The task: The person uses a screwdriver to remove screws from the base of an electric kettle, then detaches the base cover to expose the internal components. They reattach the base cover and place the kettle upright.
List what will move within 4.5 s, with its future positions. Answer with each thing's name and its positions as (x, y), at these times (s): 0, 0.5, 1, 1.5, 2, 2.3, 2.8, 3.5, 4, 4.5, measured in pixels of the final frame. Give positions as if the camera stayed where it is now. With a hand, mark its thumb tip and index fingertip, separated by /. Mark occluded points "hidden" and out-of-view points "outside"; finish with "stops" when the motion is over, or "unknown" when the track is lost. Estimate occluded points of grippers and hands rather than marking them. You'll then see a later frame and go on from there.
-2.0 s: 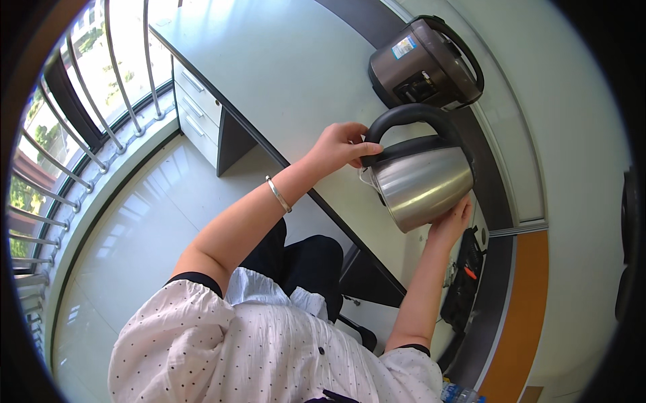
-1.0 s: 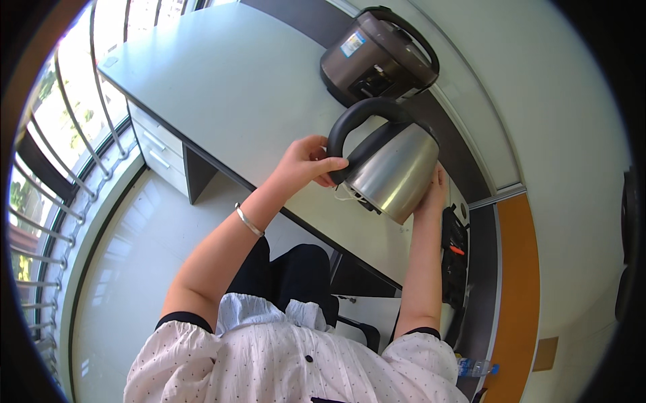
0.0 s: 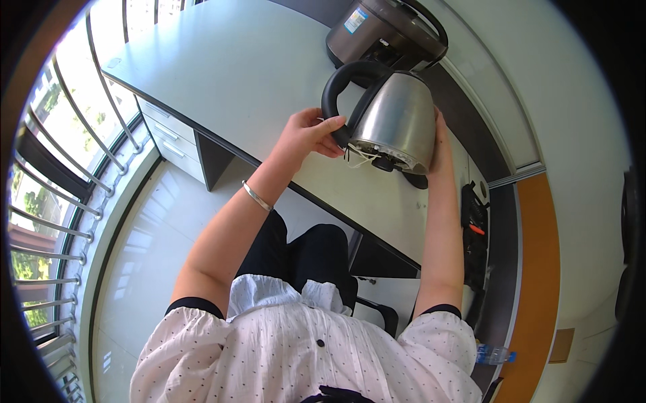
stainless steel electric kettle: (392, 119) (387, 122) (379, 136) (372, 137) (370, 135) (373, 136) (347, 127) (352, 128) (369, 132) (375, 133)
round black kettle base cover: (415, 178) (415, 178) (415, 178) (415, 178) (415, 178) (415, 178) (415, 178) (415, 178) (426, 158) (436, 153)
left hand: (344, 117)/(337, 124) (336, 129)/(332, 136) (323, 137)/(326, 153) (312, 130)/(315, 152) (316, 162)/(316, 132) (313, 155)/(314, 128) (301, 160)/(299, 132) (308, 169)/(303, 141) (324, 174)/(319, 148) (335, 178)/(327, 150)
right hand: (439, 111)/(424, 104) (432, 129)/(418, 114) (417, 126)/(399, 121) (416, 138)/(405, 123) (406, 142)/(402, 126) (409, 153)/(407, 136) (443, 232)/(447, 224) (420, 228)/(426, 221) (405, 174)/(410, 158) (416, 163)/(427, 146)

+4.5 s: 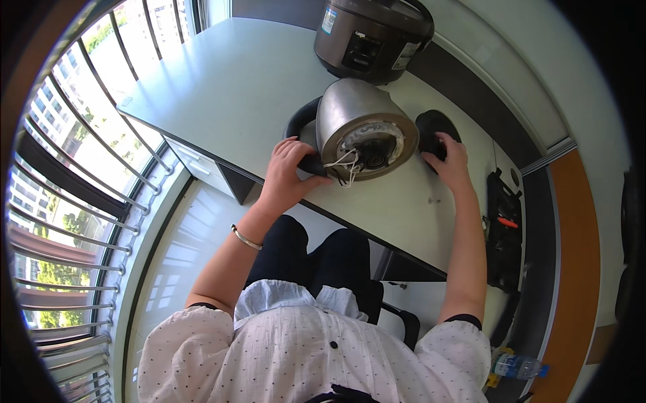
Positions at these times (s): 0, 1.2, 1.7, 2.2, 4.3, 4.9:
stainless steel electric kettle: (361, 128) (361, 130) (360, 129) (360, 125) (344, 122) (344, 120)
round black kettle base cover: (437, 139) (462, 200) (440, 193) (403, 186) (379, 161) (378, 161)
left hand: (328, 180)/(313, 153) (322, 181)/(309, 154) (323, 179)/(310, 153) (323, 179)/(313, 153) (338, 194)/(319, 155) (337, 189)/(318, 156)
right hand: (425, 155)/(436, 134) (426, 253)/(459, 208) (411, 235)/(433, 206) (398, 226)/(400, 201) (396, 198)/(381, 177) (395, 198)/(378, 178)

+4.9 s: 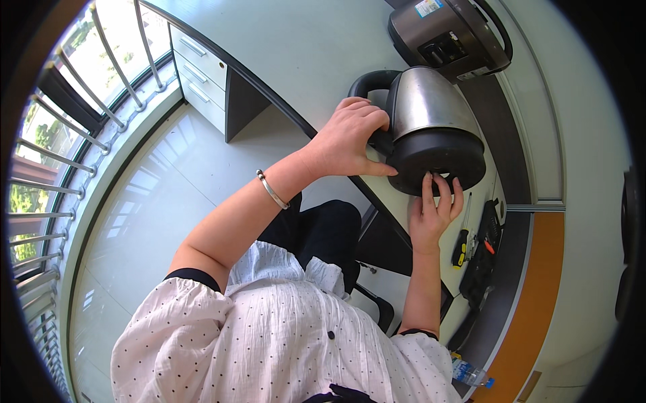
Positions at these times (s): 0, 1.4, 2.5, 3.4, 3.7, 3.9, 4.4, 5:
stainless steel electric kettle: (428, 111) (431, 110) (430, 112) (470, 141) (467, 145) stops
round black kettle base cover: (436, 161) (432, 162) (428, 157) (470, 145) (467, 147) (466, 150) stops
left hand: (389, 172)/(384, 131) (385, 165)/(379, 130) (375, 162)/(376, 126) (449, 120)/(443, 97) (445, 121)/(439, 97) (443, 130)/(439, 102) stops
right hand: (424, 196)/(423, 175) (427, 195)/(449, 180) (431, 170)/(469, 154) (491, 171)/(500, 163) (490, 175)/(496, 165) (489, 177)/(493, 166) (489, 175)/(493, 164) (497, 177)/(492, 164)

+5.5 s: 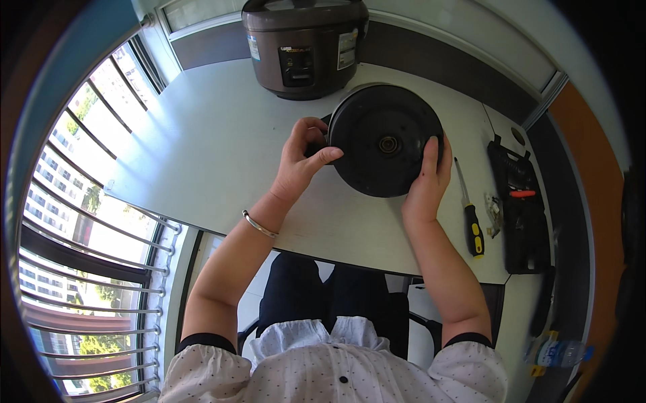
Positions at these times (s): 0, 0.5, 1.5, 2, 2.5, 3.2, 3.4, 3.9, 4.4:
stainless steel electric kettle: (380, 133) (380, 135) (372, 136) (378, 138) (365, 137) (358, 140) (360, 139) (362, 134) (365, 134)
round black kettle base cover: (386, 141) (385, 143) (377, 144) (382, 142) (371, 147) (365, 151) (368, 148) (376, 143) (378, 145)
left hand: (342, 150)/(325, 128) (344, 161)/(326, 128) (331, 151)/(322, 128) (336, 150)/(325, 130) (322, 139)/(315, 136) (306, 117)/(313, 134) (303, 114)/(311, 133) (323, 127)/(318, 126) (338, 157)/(318, 128)
right hand: (438, 139)/(435, 128) (436, 143)/(435, 129) (425, 146)/(428, 124) (433, 142)/(434, 124) (413, 148)/(426, 126) (383, 153)/(418, 121) (386, 150)/(423, 120) (399, 141)/(435, 115) (401, 147)/(437, 120)

